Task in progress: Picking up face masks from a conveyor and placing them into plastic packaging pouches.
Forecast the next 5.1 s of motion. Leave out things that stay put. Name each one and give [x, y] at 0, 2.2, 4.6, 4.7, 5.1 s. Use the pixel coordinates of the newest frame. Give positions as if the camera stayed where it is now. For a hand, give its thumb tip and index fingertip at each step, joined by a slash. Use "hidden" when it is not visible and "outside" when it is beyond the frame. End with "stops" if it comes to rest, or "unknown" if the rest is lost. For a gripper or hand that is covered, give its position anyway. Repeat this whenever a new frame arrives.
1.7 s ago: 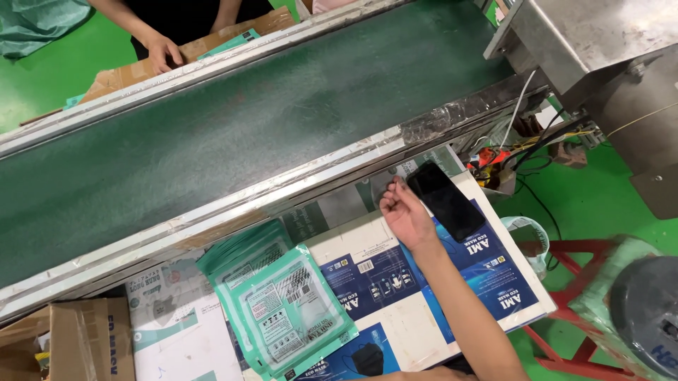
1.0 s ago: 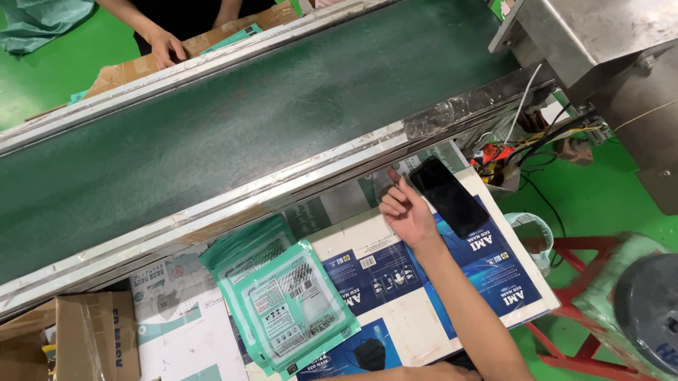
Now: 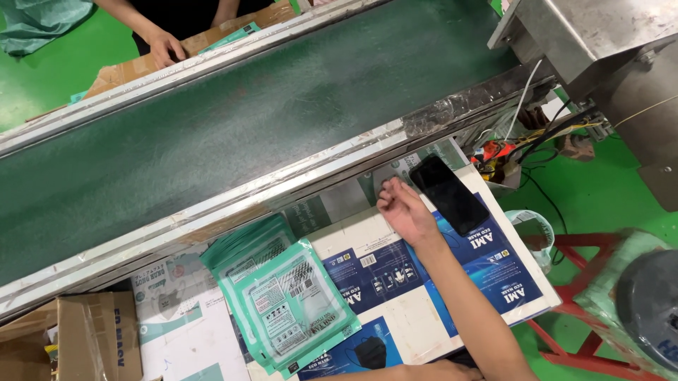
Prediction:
right hand: [397, 183]/[394, 182] [366, 208]/[373, 176] [394, 187]/[394, 162] [388, 191]/[390, 167] [370, 199]/[369, 177]

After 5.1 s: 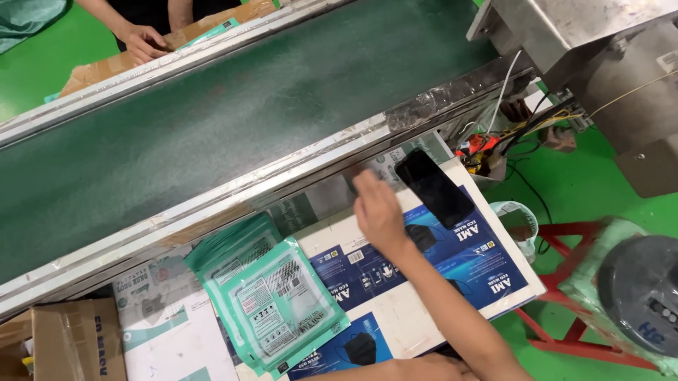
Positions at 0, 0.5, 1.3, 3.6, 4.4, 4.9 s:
right hand: [361, 198]/[359, 176] [367, 195]/[373, 173] [393, 183]/[416, 148] [382, 191]/[400, 156] [383, 189]/[400, 154] [355, 214]/[363, 184]

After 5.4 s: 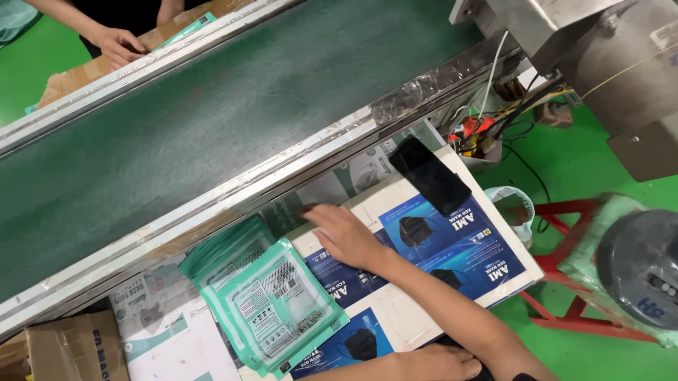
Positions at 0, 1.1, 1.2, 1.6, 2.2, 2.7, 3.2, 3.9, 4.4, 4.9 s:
left hand: [462, 377]/[467, 371] [455, 376]/[467, 366] [455, 380]/[465, 370] [460, 377]/[462, 372] [465, 377]/[465, 371] [464, 377]/[465, 371] [465, 376]/[467, 369] [465, 376]/[471, 367] [467, 375]/[476, 364] [468, 374]/[478, 363]
right hand: [321, 233]/[309, 214] [336, 204]/[329, 195] [332, 205]/[331, 201] [343, 201]/[339, 188] [335, 204]/[335, 199] [334, 206]/[328, 203] [338, 203]/[336, 198] [344, 195]/[336, 188] [341, 199]/[338, 193] [337, 202]/[340, 203]

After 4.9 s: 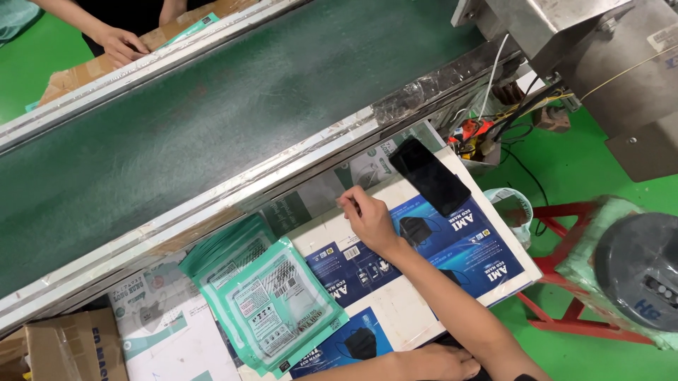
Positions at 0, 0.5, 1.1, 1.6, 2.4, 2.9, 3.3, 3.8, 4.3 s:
right hand: [340, 200]/[343, 201] [349, 193]/[348, 195] [340, 198]/[339, 195] [353, 189]/[348, 182] [347, 192]/[345, 186] [348, 192]/[345, 182] [349, 191]/[345, 189] [349, 189]/[353, 204] [348, 191]/[347, 195]

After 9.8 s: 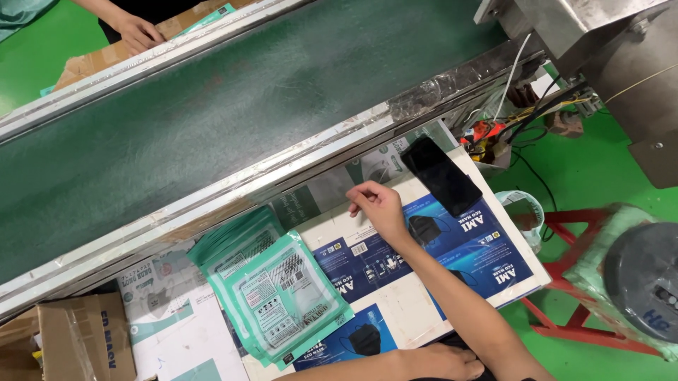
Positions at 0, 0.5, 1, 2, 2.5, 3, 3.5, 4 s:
right hand: [352, 194]/[349, 193] [354, 190]/[359, 204] [355, 192]/[343, 189] [351, 194]/[346, 190] [349, 194]/[346, 192] [354, 190]/[350, 193] [360, 185]/[361, 201] [355, 189]/[351, 183]

